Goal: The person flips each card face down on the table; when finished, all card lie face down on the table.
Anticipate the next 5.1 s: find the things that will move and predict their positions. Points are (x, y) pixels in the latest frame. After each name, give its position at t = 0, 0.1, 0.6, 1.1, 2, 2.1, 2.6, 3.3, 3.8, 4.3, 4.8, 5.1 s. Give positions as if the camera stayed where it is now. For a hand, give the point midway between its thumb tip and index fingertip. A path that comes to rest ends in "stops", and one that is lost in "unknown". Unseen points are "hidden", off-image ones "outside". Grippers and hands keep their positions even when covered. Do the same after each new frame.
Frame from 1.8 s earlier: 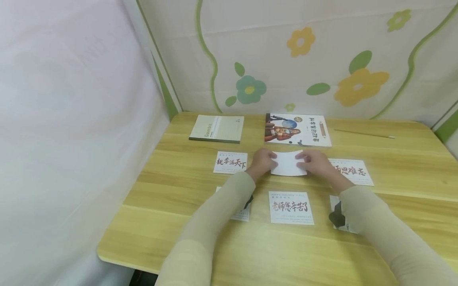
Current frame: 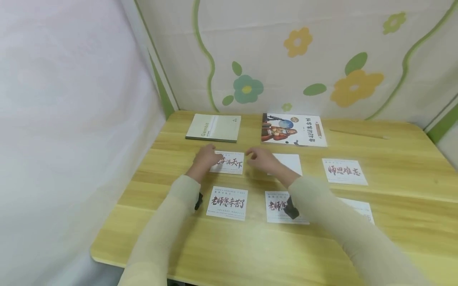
white card with red 桃李满天下 calligraphy: (227, 163) (227, 162) (227, 161) (232, 155) (237, 159) stops
white card with red 老师您辛苦了 calligraphy: (228, 203) (228, 203) (228, 203) (228, 203) (228, 203) (228, 203) (228, 203) (228, 203) (223, 197) (236, 172) (230, 189) (228, 198)
left hand: (218, 153) (218, 154) (216, 152) (227, 138) (230, 159) (230, 160) (230, 162) (221, 175) (217, 173) (232, 175) (224, 187) (221, 196)
right hand: (247, 158) (240, 160) (232, 158) (239, 142) (245, 158) (244, 159) (244, 162) (238, 179) (230, 184) (247, 161) (239, 188) (235, 197)

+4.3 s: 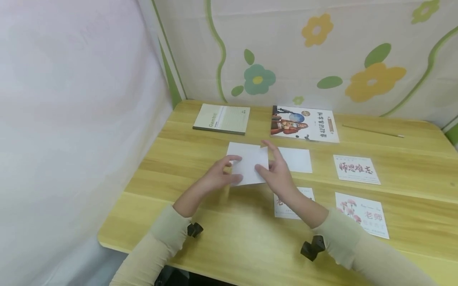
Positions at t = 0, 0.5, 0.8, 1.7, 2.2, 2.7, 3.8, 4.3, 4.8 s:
white card with red 老师您辛苦了 calligraphy: (249, 167) (239, 184) (236, 191) stops
white card with red 老师您辛苦了 calligraphy: (293, 204) (293, 204) (293, 204) (293, 204) (290, 188) (301, 182) (310, 197) stops
white card with red 师恩难忘 calligraphy: (356, 169) (356, 169) (356, 169) (356, 169) (356, 169) (356, 169) (356, 169) (357, 168) (357, 160)
left hand: (241, 169) (232, 181) (229, 189) (274, 179) (290, 184) (288, 183) (302, 187) (348, 160) (357, 156)
right hand: (257, 156) (247, 182) (242, 191) (299, 192) (292, 176) (310, 179) (326, 180) (364, 164) unknown

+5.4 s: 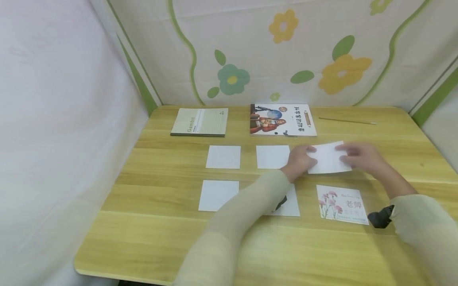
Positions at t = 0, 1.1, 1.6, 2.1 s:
white card with pink flowers: (342, 204) (343, 205) (339, 198) (336, 186)
left hand: (319, 157) (324, 182) (329, 186) (327, 185)
right hand: (341, 153) (345, 185) (336, 182) (347, 175)

